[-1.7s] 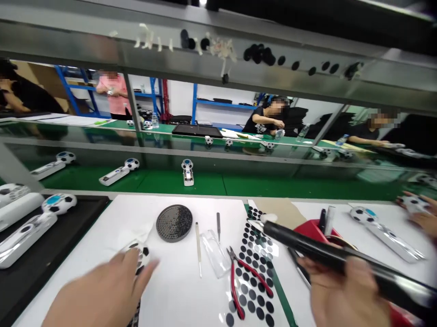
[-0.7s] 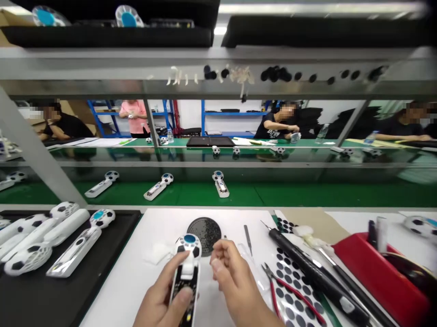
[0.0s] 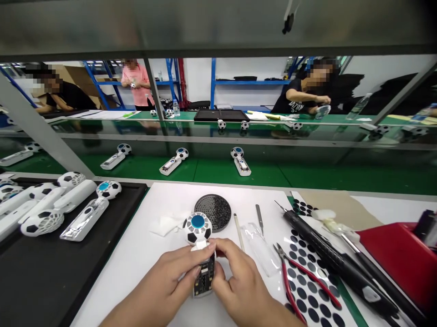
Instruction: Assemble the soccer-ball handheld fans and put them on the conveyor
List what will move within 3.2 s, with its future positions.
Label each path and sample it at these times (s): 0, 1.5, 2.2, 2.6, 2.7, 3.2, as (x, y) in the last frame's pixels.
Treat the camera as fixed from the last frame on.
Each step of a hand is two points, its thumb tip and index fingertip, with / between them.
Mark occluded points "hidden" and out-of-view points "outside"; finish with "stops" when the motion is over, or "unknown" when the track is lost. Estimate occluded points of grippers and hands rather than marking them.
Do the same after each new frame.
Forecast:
soccer-ball handheld fan: (201, 248) (220, 222) (215, 221) (214, 216) (214, 215) (213, 212)
black circuit board: (204, 275) (228, 240) (225, 242) (219, 246) (219, 244) (210, 234)
left hand: (196, 267)/(215, 249) (206, 236)/(231, 224) (209, 244)/(222, 223) (209, 237)/(210, 210) (209, 236)/(211, 209) (221, 250)/(209, 204)
right hand: (221, 266)/(210, 242) (231, 252)/(238, 224) (226, 250)/(234, 231) (232, 243)/(228, 234) (234, 242)/(228, 236) (230, 250)/(215, 235)

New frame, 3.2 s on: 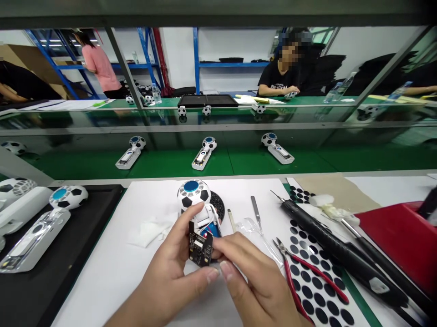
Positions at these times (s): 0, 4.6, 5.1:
black circuit board: (200, 247) (193, 261) (194, 267)
left hand: (216, 265)/(197, 205) (216, 279)/(212, 220) (193, 276)/(218, 239)

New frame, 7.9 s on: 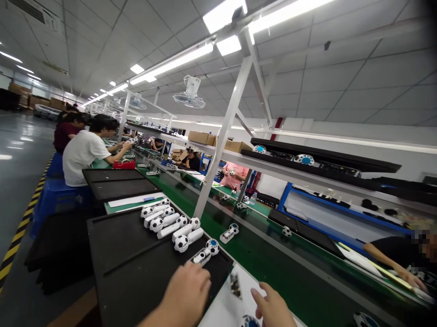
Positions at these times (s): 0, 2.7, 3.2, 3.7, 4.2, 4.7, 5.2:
soccer-ball handheld fan: (250, 322) (250, 322) (250, 322) (250, 322) outside outside outside
black circuit board: hidden hidden (240, 139) outside outside outside outside

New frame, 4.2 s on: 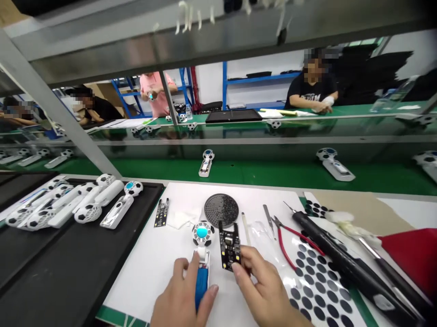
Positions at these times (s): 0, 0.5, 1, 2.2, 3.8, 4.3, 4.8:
soccer-ball handheld fan: (201, 258) (188, 252) (195, 254) (198, 251) (197, 251) (197, 252) (194, 253)
black circuit board: (230, 248) (170, 240) (180, 263) (181, 270) (182, 277) (184, 277) (180, 274)
left hand: (202, 278)/(198, 256) (172, 237)/(172, 229) (180, 272)/(182, 247) (179, 287)/(185, 254) (174, 293)/(184, 263) (176, 290)/(188, 262) (179, 294)/(184, 259)
right hand: (238, 263)/(233, 259) (190, 259)/(187, 251) (197, 264)/(192, 269) (194, 256)/(188, 263) (196, 258)/(192, 270) (199, 261)/(192, 276) (193, 259)/(186, 270)

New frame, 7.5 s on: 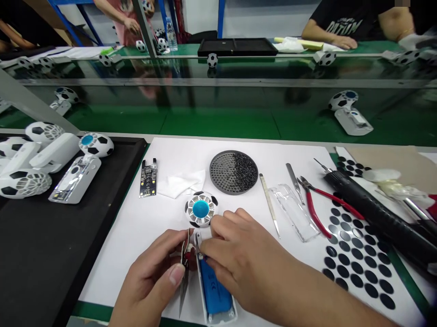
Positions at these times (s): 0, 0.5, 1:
right hand: (213, 254)/(211, 264) (225, 261)/(217, 264) (222, 250)/(219, 258)

